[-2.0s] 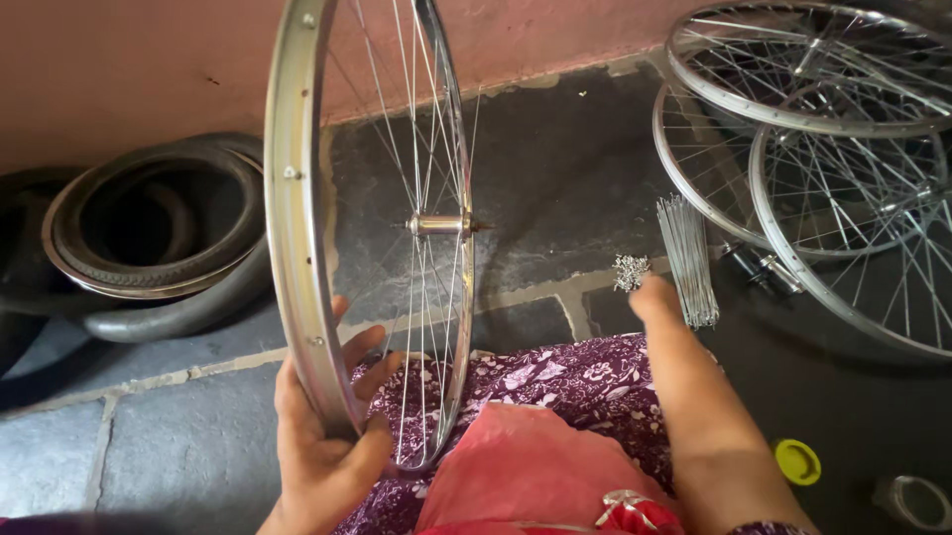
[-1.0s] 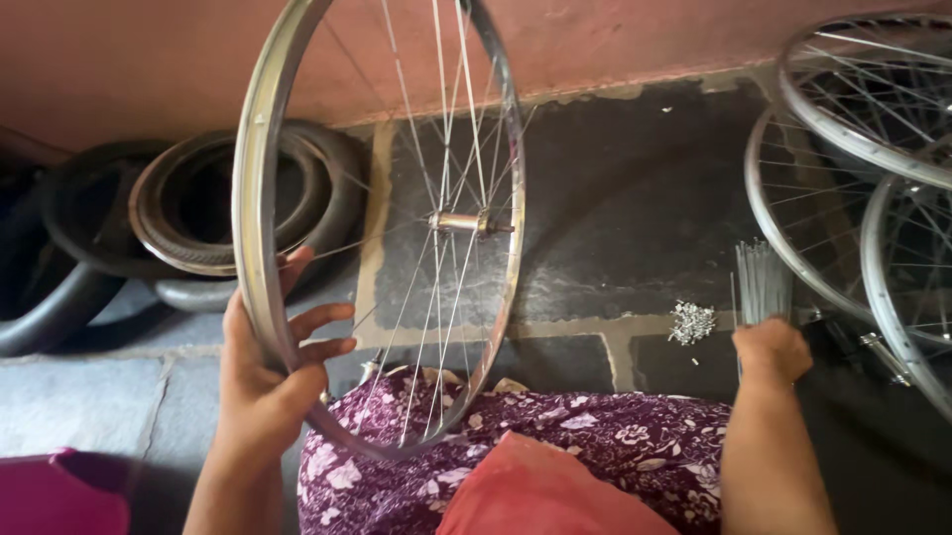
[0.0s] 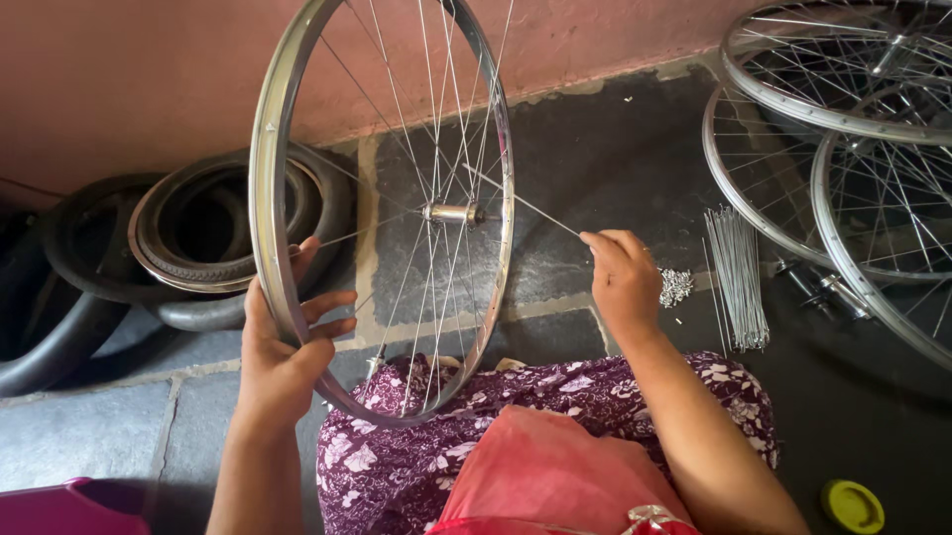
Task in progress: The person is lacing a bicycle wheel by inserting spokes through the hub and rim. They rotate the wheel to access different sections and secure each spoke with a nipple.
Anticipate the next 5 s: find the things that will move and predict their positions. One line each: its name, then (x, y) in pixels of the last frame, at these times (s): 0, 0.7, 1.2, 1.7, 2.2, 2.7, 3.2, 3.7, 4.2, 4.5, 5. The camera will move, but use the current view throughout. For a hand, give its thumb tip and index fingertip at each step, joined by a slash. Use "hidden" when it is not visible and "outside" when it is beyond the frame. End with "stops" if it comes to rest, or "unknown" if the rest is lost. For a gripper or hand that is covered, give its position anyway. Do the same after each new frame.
thin steel spoke: (535, 210) (534, 242) (534, 229) (443, 214) (452, 220) (384, 227) (350, 214) (310, 198) (343, 197) hidden hidden
left hand: (324, 343)/(283, 247) (313, 352)/(275, 253) (317, 352)/(278, 254) (332, 352)/(300, 267) (379, 222)/(384, 218) (328, 229)/(335, 222) (268, 203)/(282, 212) (332, 178)/(255, 185) (327, 189)/(333, 179) (282, 197)/(298, 181) (349, 386)/(340, 334)
right hand: (596, 251)/(587, 237) (600, 273)/(581, 258) (584, 243)/(567, 235) (459, 230)/(458, 208) (456, 235)/(454, 214) (451, 237)/(463, 193) (445, 238)/(462, 195) (448, 239)/(461, 202) (445, 241)/(457, 203) (443, 239)/(456, 202) (450, 236)/(465, 201)

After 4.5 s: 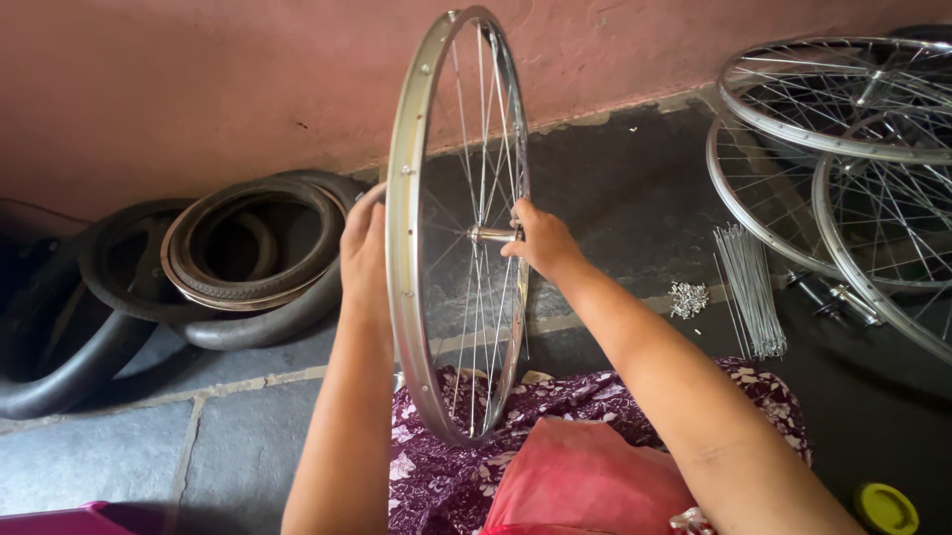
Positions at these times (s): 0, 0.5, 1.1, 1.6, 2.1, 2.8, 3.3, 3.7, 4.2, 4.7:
partly laced silver bicycle wheel: (458, 226) (468, 224) (449, 218) (451, 210) (487, 200) (478, 179) (512, 215) (551, 226) (555, 238) (544, 243)
left hand: (383, 208)/(397, 194) (452, 384)/(443, 335) (430, 360)/(400, 311) (446, 379)/(444, 329) (441, 314)/(438, 286) (421, 266)/(429, 230) (564, 296)/(560, 268) (584, 328)/(611, 306) (635, 331)/(643, 329) (619, 318)/(630, 315)
right hand: (504, 254)/(517, 220) (511, 252)/(526, 219) (492, 272)/(481, 261) (486, 282)/(472, 269) (665, 289)/(659, 288) (677, 308)/(685, 305) (604, 394)/(598, 382) (602, 432)/(601, 424) (616, 456)/(614, 445) (660, 423)/(654, 414)

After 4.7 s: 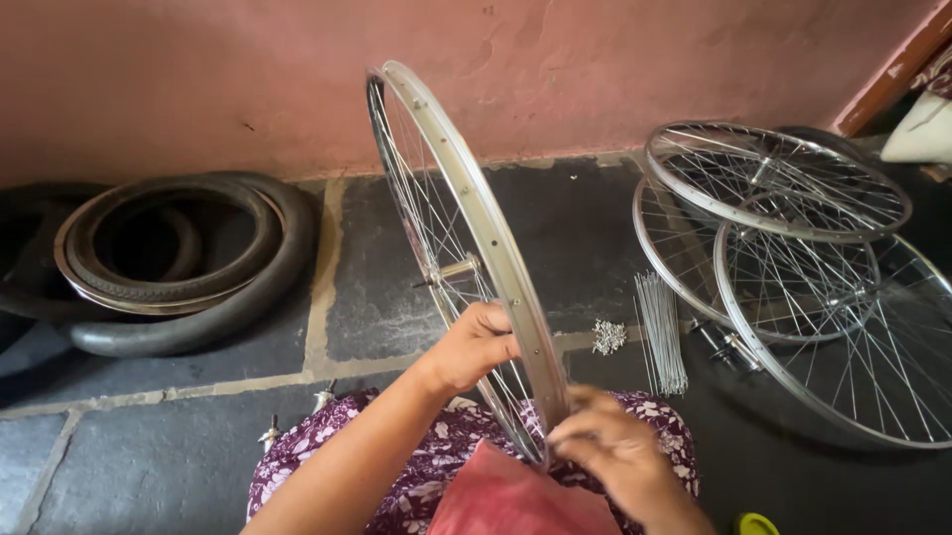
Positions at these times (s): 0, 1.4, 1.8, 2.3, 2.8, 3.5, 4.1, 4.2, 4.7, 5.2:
left hand: (529, 343)/(540, 341) (529, 345)/(539, 341) (527, 347)/(537, 343) (528, 348)/(538, 347) (530, 350)/(541, 347) (531, 350)/(542, 348) (525, 351)/(540, 338) (523, 357)/(539, 339) (523, 357)/(537, 345) (519, 359)/(534, 363)
right hand: (560, 445)/(554, 435) (543, 357)/(543, 344) (542, 364)/(540, 342) (554, 358)/(555, 345) (549, 363)/(554, 353) (546, 356)/(548, 349) (544, 376)/(532, 357) (550, 379)/(536, 357) (555, 384)/(533, 360) (521, 439)/(584, 392)

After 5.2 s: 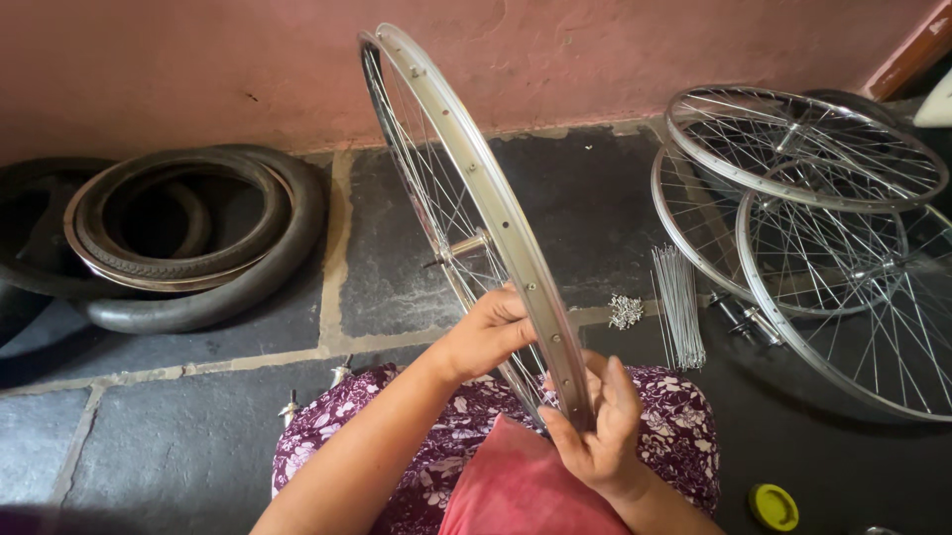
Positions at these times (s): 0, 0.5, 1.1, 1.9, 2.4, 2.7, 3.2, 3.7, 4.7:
partly laced silver bicycle wheel: (476, 241) (478, 242) (481, 240) (493, 249) (491, 249) (488, 249) (488, 249) (429, 225) (415, 207)
left hand: (546, 329)/(561, 334) (548, 324)/(565, 330) (550, 331)/(568, 318) (483, 167)/(506, 160) (494, 178)/(497, 169) (483, 169)/(504, 169) (484, 162)/(507, 162) (441, 234)/(390, 159) (382, 377)/(357, 300)
right hand: (547, 410)/(617, 362) (552, 407)/(615, 358) (551, 406)/(608, 355) (549, 404)/(595, 360) (544, 404)/(587, 358) (543, 407)/(586, 360) (542, 404)/(588, 356) (419, 428)/(425, 363) (669, 326)/(669, 328)

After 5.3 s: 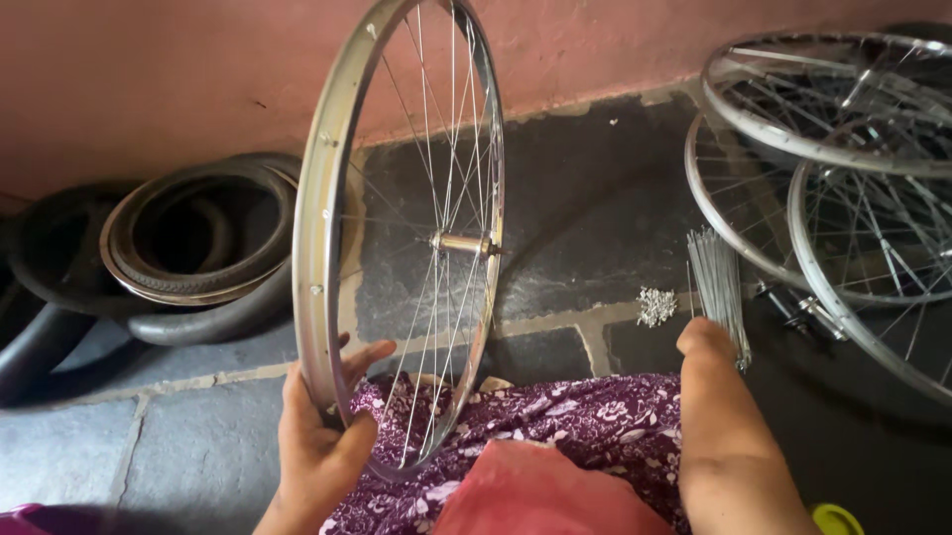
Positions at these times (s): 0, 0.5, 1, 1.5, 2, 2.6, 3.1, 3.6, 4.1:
partly laced silver bicycle wheel: (402, 235) (392, 258) (387, 251) (415, 238) (421, 238) (427, 239) (428, 239) (429, 239) (412, 252)
thin steel spoke: hidden (692, 301) (648, 234) (611, 238) (606, 240) (601, 240) (591, 244) (502, 240) (486, 257)
left hand: (365, 416)/(334, 341) (339, 434)/(307, 344) (312, 378)/(269, 308) (321, 360)/(288, 294) (328, 363)/(296, 301) (335, 365)/(303, 298) (339, 370)/(308, 305) (386, 388)/(347, 326) (402, 269)/(408, 256)
right hand: (693, 333)/(695, 331) (689, 335)/(698, 328) (652, 246)/(647, 236) (659, 246)/(648, 237) (661, 243)/(649, 239) (656, 244)/(644, 240) (627, 246)/(616, 243) (491, 251)/(524, 215) (477, 272)/(496, 238)

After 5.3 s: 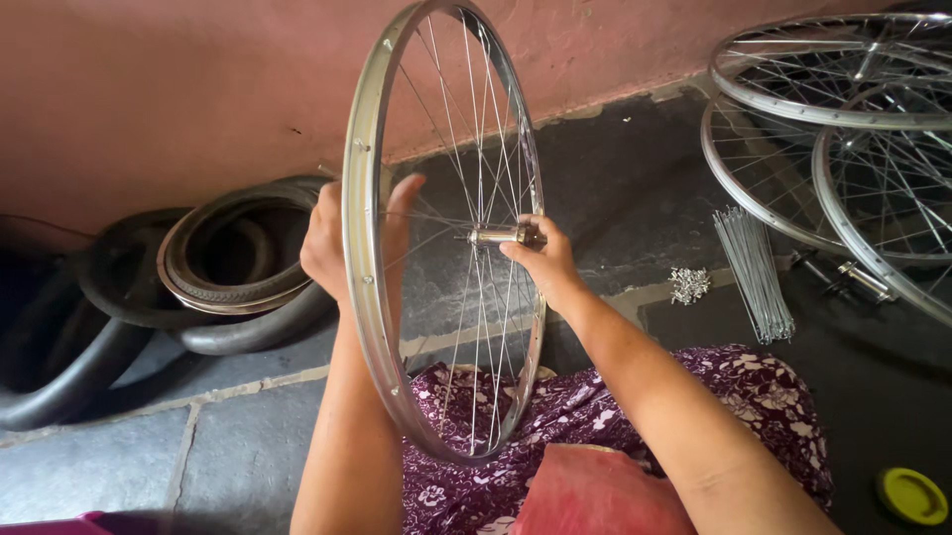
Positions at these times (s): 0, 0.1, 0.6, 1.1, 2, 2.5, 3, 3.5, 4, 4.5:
partly laced silver bicycle wheel: (445, 230) (447, 228) (439, 239) (439, 239) (448, 237) (454, 233) (442, 239) (474, 230) (473, 238) (447, 245)
thin steel spoke: (402, 211) (411, 207) (400, 206) (409, 225) (418, 215) (423, 224) (411, 233) hidden hidden hidden
left hand: (411, 184)/(359, 196) (411, 160)/(377, 170) (370, 190)/(385, 193) (350, 193)/(381, 216) (382, 162)/(391, 177) (411, 192)/(411, 172) (392, 199)/(391, 178) (419, 288)/(416, 273) (463, 408)/(438, 357) (439, 403)/(415, 352)
right hand: (505, 248)/(516, 220) (505, 246)/(517, 218) (498, 252)/(510, 223) (498, 252)/(510, 224) (505, 249)/(519, 221) (511, 252)/(523, 224) (502, 255)/(515, 226) (526, 247)/(538, 223) (519, 268)/(535, 238) (465, 360)/(442, 345)

